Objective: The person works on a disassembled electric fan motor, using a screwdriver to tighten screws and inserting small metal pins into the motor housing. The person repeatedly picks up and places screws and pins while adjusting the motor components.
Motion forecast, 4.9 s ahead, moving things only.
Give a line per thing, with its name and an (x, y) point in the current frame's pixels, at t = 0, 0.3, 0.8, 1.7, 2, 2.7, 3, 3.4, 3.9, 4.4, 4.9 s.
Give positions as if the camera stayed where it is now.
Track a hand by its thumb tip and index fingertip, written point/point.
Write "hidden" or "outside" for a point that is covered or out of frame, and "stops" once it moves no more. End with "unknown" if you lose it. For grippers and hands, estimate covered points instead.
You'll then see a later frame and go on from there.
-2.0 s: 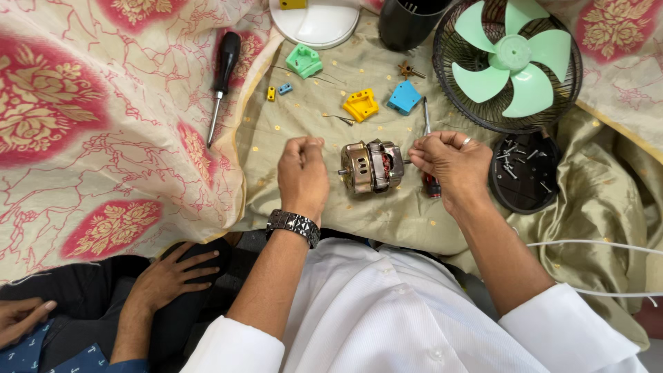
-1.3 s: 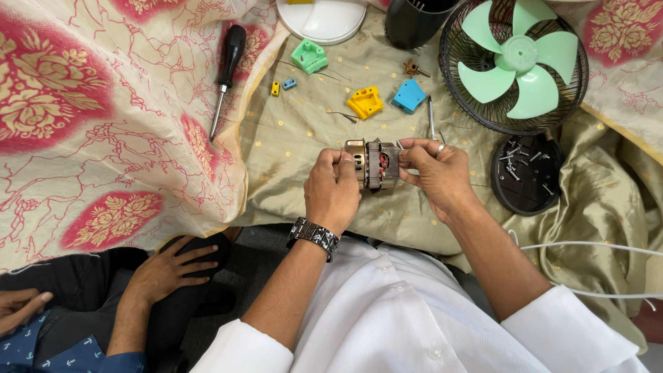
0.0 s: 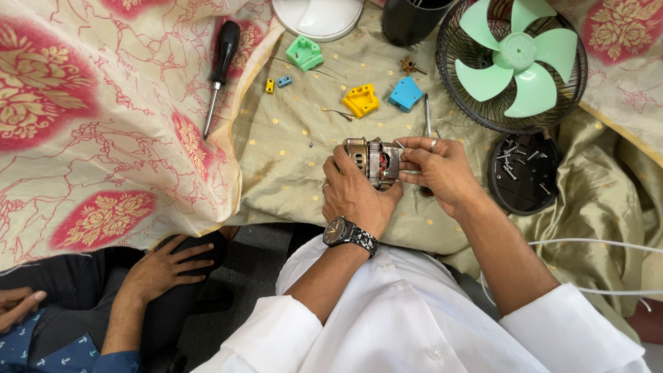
metal fan motor: (371, 163) (372, 159) (368, 148) (385, 138) (384, 136) (388, 133) (389, 130) (398, 125) (411, 126) (372, 133) (379, 144)
long metal screw: (395, 145) (395, 145) (444, 143) hidden hidden hidden hidden hidden hidden (452, 136) (426, 127)
left hand: (399, 187)/(343, 145) (393, 177)/(342, 138) (391, 161)/(347, 129) (396, 161)/(366, 104) (381, 141)/(369, 102) (380, 133)/(370, 103) (397, 132)/(368, 98) (431, 151)/(374, 96) (430, 155)/(389, 82) (395, 141)/(361, 122) (406, 161)/(366, 134)
right hand: (409, 153)/(397, 146) (407, 151)/(395, 146) (458, 120)/(446, 137) (407, 133)/(415, 147) (397, 144)/(395, 135) (397, 148)/(399, 130) (405, 140)/(409, 128) (436, 123)/(412, 133) (459, 121)/(409, 137) (457, 113)/(437, 115) (433, 109)/(440, 102)

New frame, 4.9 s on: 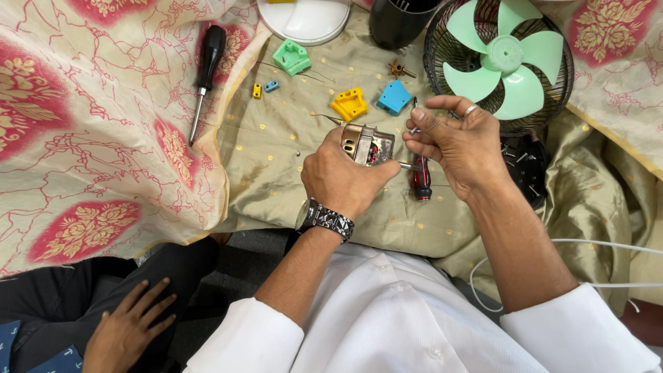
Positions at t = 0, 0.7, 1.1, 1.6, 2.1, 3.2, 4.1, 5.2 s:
metal fan motor: (368, 147) (371, 152) (370, 155) (370, 155) (373, 157) (373, 161) (358, 154) (357, 157)
long metal screw: (414, 130) (393, 137) (381, 142) (380, 142) hidden hidden hidden hidden
small metal nut: (298, 153) (298, 153) (298, 153) (298, 153) (298, 153) (298, 153) (298, 153) (334, 137)
left hand: (395, 163)/(355, 137) (393, 178)/(352, 140) (389, 185)/(355, 141) (389, 183)/(357, 146) (390, 186)/(360, 143) (383, 191)/(355, 134) (365, 176)/(323, 125) (330, 132)/(330, 126)
right hand: (420, 112)/(428, 104) (400, 142)/(397, 129) (391, 151)/(392, 137) (392, 151)/(391, 140) (397, 156)/(389, 135) (400, 143)/(394, 145) (346, 162)/(367, 127) (348, 163)/(364, 135)

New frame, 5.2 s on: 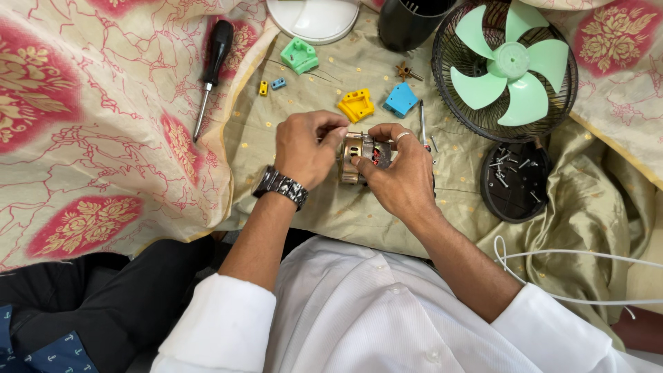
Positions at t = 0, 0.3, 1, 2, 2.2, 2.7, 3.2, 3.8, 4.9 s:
small metal nut: (345, 137) (356, 133) hidden (359, 131) (359, 131) (358, 131) (358, 131) hidden hidden
left hand: (341, 131)/(341, 125) (350, 134)/(351, 128) (344, 132)/(347, 124) (351, 133)/(352, 127) (346, 135)/(346, 121) (350, 133)/(349, 125) (355, 135)/(352, 127) (350, 133)/(352, 126) (365, 132)/(354, 123)

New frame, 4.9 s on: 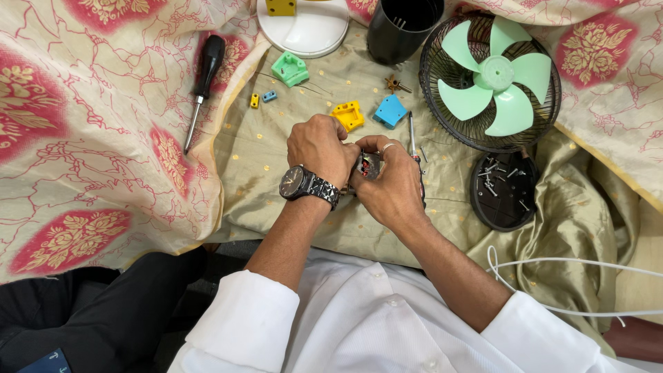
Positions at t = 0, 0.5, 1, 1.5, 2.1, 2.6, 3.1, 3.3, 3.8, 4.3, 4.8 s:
metal fan motor: (367, 167) (367, 170) (362, 170) (359, 167) stops
left hand: (352, 145)/(342, 137) (351, 145)/(336, 144) (343, 144)/(341, 141) (338, 143)/(339, 137) (346, 134)/(336, 143) (344, 135)/(339, 142) (348, 140)/(342, 141) (347, 135)/(341, 138) (350, 136)/(343, 140) (343, 153)/(339, 144) (342, 149)/(338, 150)

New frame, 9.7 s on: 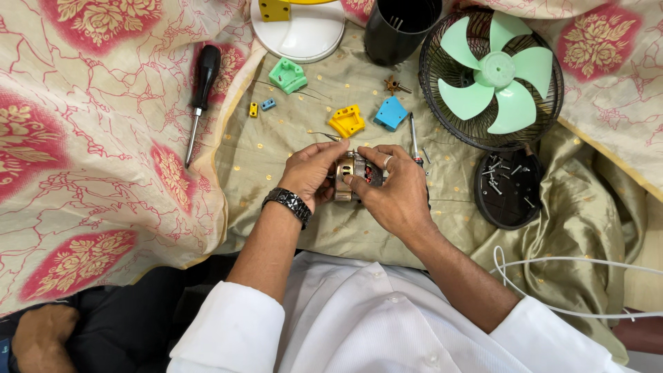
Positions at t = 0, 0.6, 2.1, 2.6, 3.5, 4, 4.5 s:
left hand: (344, 145)/(341, 151) (347, 144)/(342, 147) (352, 143)/(350, 147) (352, 161)/(352, 147) (353, 146)/(350, 142) stops
right hand: (349, 182)/(362, 150) (349, 179)/(363, 148) (355, 175)/(376, 142) (362, 173)/(376, 143) (357, 173)/(373, 143) (352, 174)/(374, 141) (351, 174)/(374, 144)

